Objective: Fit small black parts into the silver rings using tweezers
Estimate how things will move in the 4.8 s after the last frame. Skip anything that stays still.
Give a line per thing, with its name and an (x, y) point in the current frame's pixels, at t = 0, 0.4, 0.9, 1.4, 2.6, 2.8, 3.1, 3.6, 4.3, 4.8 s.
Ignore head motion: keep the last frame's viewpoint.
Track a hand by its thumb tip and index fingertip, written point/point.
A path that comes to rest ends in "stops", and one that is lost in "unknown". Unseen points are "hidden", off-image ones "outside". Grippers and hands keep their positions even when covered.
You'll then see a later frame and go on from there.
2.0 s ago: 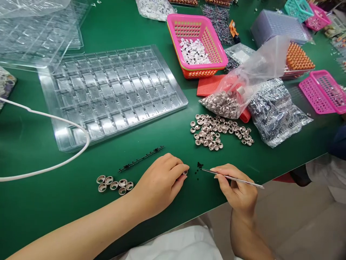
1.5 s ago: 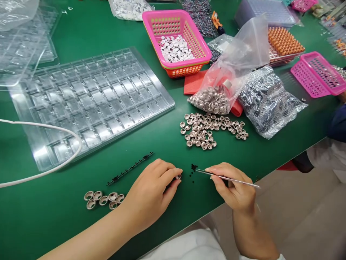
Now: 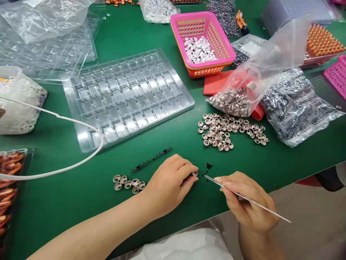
metal tweezers: (246, 199) (233, 194) (229, 196) (229, 197) (228, 210) (222, 209) (218, 209) (215, 211) (219, 221) (220, 221)
silver ring: (195, 173) (193, 173) (195, 172) (195, 171) (201, 181) (201, 183) (201, 185) (201, 188) (204, 195) (203, 194)
small black part: (204, 176) (195, 172) (195, 172) (195, 171) (201, 180) hidden hidden hidden hidden hidden
left hand: (194, 176)/(199, 173) (194, 174)/(198, 170) (195, 175)/(199, 170) (195, 174)/(199, 170) (201, 187)/(205, 178) (203, 190)/(208, 182) (203, 192)/(209, 183) (202, 190)/(210, 184) (202, 195)/(212, 193) (202, 194)/(212, 195)
right hand: (225, 188)/(224, 183) (217, 186)/(214, 181) (214, 187)/(208, 182) (213, 187)/(208, 184) (215, 187)/(209, 187) (213, 188)/(205, 188) (211, 188)/(203, 189) (213, 194)/(202, 190) (221, 211)/(200, 204) (223, 212)/(201, 205)

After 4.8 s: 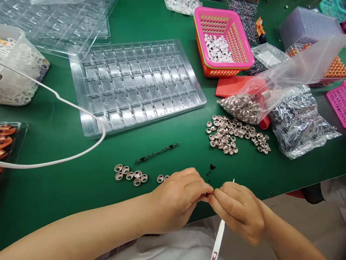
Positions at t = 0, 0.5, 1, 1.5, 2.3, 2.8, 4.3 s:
metal tweezers: (223, 222) (220, 221) (220, 223) (220, 221) (283, 189) (284, 181) (254, 192)
left hand: (209, 194)/(219, 196) (209, 197)/(218, 195) (209, 195)/(219, 196) (206, 194)/(216, 194) (188, 179)/(195, 182) (176, 179)/(180, 182) (207, 180)/(212, 165)
right hand: (226, 214)/(205, 204) (229, 217)/(207, 200) (227, 214)/(206, 203) (225, 211)/(203, 203) (276, 183)/(261, 173) (282, 177)/(260, 166) (244, 184)/(237, 180)

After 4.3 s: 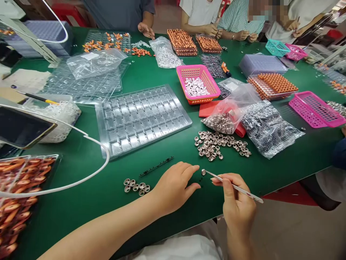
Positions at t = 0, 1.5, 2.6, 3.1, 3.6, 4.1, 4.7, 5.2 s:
silver ring: (203, 172) (193, 173) (192, 170) stops
left hand: (198, 183)/(200, 169) (194, 176)/(199, 171) (192, 172)/(196, 168) stops

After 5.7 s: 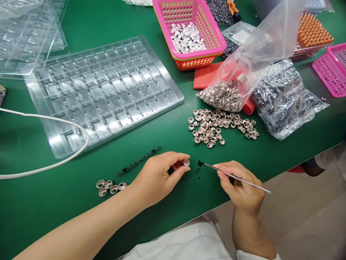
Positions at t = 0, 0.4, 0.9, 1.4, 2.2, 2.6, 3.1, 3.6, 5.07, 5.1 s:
metal tweezers: (237, 178) (247, 183) (235, 187) (227, 190) (225, 192) (224, 196) (257, 195) (225, 201) (217, 226) (217, 226)
silver ring: (187, 162) (188, 165) (189, 167) (189, 168) (189, 168) (189, 168) (190, 167) (194, 178) (199, 199) (199, 200)
small black part: hidden (206, 166) (194, 167) (190, 168) (190, 168) (189, 167) (190, 167) (194, 178) hidden hidden
left hand: (186, 166)/(190, 160) (188, 170)/(192, 163) (190, 171)/(192, 167) (190, 171)/(193, 167) (190, 170)/(194, 166) (190, 171)/(193, 166) (190, 172)/(193, 167) (199, 186)/(200, 178) (203, 205)/(206, 204) (203, 206)/(207, 205)
right hand: (220, 173)/(221, 170) (223, 176)/(229, 174) (214, 179)/(217, 177) (208, 182)/(207, 178) (208, 183)/(206, 180) (207, 184)/(205, 182) (239, 187)/(232, 185) (213, 185)/(206, 183) (224, 224)/(200, 210) (224, 225)/(200, 212)

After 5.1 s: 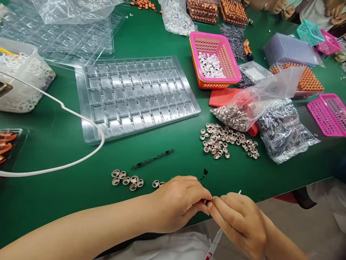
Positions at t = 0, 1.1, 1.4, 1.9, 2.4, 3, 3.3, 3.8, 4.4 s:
metal tweezers: (222, 228) (263, 186) (255, 181) (253, 179) (236, 226) (220, 228) (222, 234) (226, 241) (223, 225)
silver ring: (207, 202) (199, 182) (202, 183) (201, 181) (204, 187) (206, 201) (207, 206) (209, 210) (207, 197)
left hand: (211, 207)/(214, 207) (199, 185)/(203, 182) (204, 191)/(207, 182) (204, 189)/(206, 179) (208, 195)/(209, 186) (215, 210)/(212, 205) (216, 215)/(214, 209) (216, 215)/(218, 216) (215, 205)/(214, 198)
right hand: (228, 227)/(206, 214) (271, 187)/(246, 176) (260, 182)/(239, 174) (243, 174)/(240, 170) (222, 201)/(217, 197) (222, 217)/(207, 208) (227, 228)/(207, 214) (225, 231)/(207, 221) (215, 204)/(211, 197)

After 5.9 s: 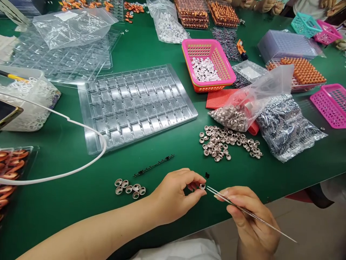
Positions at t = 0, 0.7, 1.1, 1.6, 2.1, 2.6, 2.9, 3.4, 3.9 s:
metal tweezers: (249, 212) (244, 212) (233, 215) (221, 218) (219, 219) (218, 219) (220, 221) (219, 222) (217, 222)
silver ring: (202, 186) (202, 186) (203, 186) (206, 194) (207, 198) (207, 199) (208, 199) (208, 200) (208, 202)
left hand: (203, 191)/(206, 187) (204, 192)/(206, 187) (206, 192)/(206, 186) (211, 199)/(211, 194) (211, 204)/(212, 200) (211, 203)/(214, 200) (212, 203)/(214, 200) (210, 205)/(213, 201) (211, 204)/(214, 206)
right hand: (232, 208)/(231, 202) (224, 205)/(224, 203) unknown

